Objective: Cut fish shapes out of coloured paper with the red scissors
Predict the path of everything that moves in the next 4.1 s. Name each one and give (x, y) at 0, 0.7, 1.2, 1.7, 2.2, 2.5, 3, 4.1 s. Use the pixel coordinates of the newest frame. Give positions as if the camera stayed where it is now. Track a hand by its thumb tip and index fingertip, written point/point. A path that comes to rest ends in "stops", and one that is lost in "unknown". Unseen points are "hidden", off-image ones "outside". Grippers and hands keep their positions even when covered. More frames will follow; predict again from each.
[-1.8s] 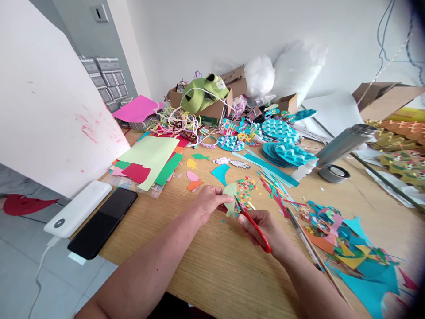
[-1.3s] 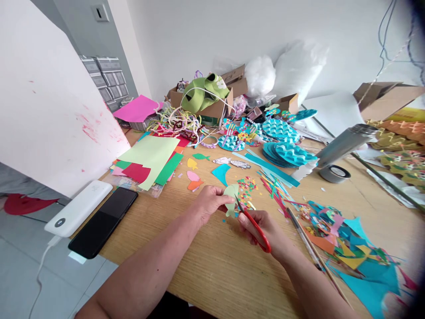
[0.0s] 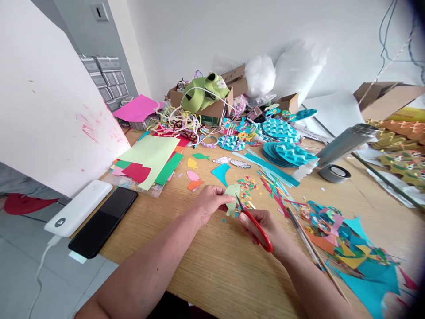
left hand: (239, 200)/(236, 203) (239, 201)/(236, 204) (238, 197)/(233, 201) (238, 196)/(232, 197) (240, 201)/(235, 199) (236, 196)/(231, 195) (239, 200)/(234, 201) (240, 202)/(236, 202)
right hand: (233, 218)/(249, 234) (233, 218)/(248, 232) (233, 218)/(250, 232) (237, 213)/(244, 233) (242, 210)/(240, 231) (243, 216)/(237, 231) (241, 217)/(243, 233) (241, 215)/(238, 231)

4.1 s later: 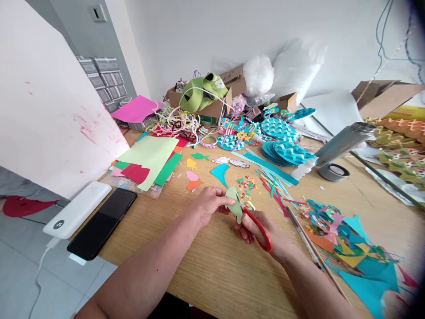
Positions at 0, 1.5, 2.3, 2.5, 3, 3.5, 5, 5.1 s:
right hand: (240, 215)/(237, 231) (239, 213)/(239, 231) (240, 212)/(240, 232) (241, 212)/(242, 233) (241, 212)/(242, 233) (239, 213)/(242, 233) (234, 216)/(247, 233) (233, 217)/(248, 233)

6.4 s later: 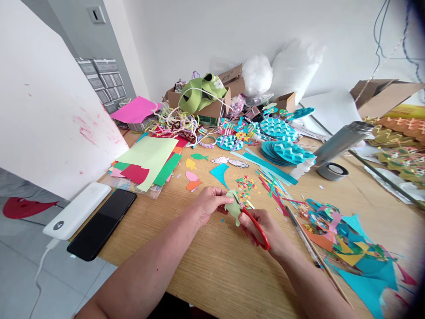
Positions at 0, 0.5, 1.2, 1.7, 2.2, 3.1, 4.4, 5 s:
light green paper fish: (233, 206) (233, 209) (233, 208) (233, 210) (233, 211) (232, 213) (227, 212) (226, 213)

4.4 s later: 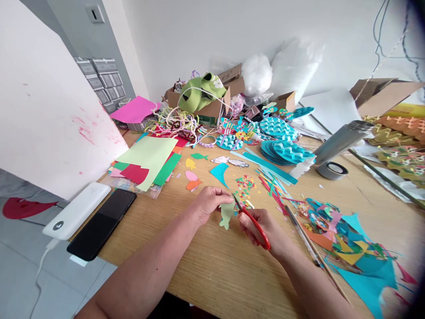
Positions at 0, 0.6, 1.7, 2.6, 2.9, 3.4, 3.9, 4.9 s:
light green paper fish: (227, 212) (226, 212) (222, 211) (219, 212) (217, 213) (216, 212) (218, 210) (225, 197)
left hand: (236, 200)/(233, 201) (236, 201)/(233, 202) (236, 203)/(233, 203) (234, 204)/(231, 204) (233, 206)/(230, 205) (232, 207)/(229, 206) (231, 204)/(229, 203) (228, 184)/(226, 184)
right hand: (232, 217)/(247, 231) (232, 220)/(249, 232) (232, 219)/(249, 233) (231, 223)/(251, 233) (231, 226)/(253, 232) (231, 226)/(254, 231) (238, 212)/(261, 223) (231, 206)/(238, 203)

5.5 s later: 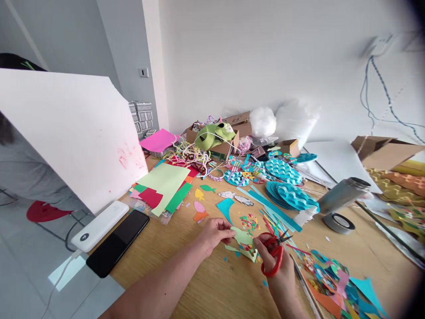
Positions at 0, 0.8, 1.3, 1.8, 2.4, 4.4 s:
light green paper fish: (242, 237) (213, 203) (210, 196) (215, 201) stops
left hand: (239, 233)/(234, 231) (208, 202)/(206, 203) (205, 196)/(204, 194) (209, 203)/(211, 197) (237, 230)/(228, 219) (231, 193)/(227, 189)
right hand: (255, 237)/(258, 242) (267, 238)/(272, 242) unknown

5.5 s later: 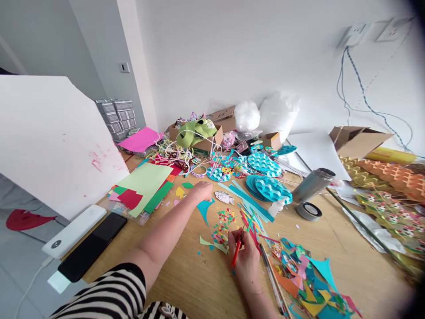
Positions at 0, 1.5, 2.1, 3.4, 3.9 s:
red scissors: (238, 247) (249, 239) (265, 199) (241, 209) (239, 211)
curved blue paper piece: (205, 208) (223, 192) (232, 184) (222, 176) (222, 177)
left hand: (211, 203)/(211, 193) (220, 188)/(216, 187) (229, 186)/(225, 184) (227, 181)/(228, 184) (229, 183)/(229, 188)
right hand: (230, 235)/(232, 241) (238, 225)/(239, 225) (246, 186)/(249, 187) (229, 196)/(225, 209) (226, 196)/(225, 214)

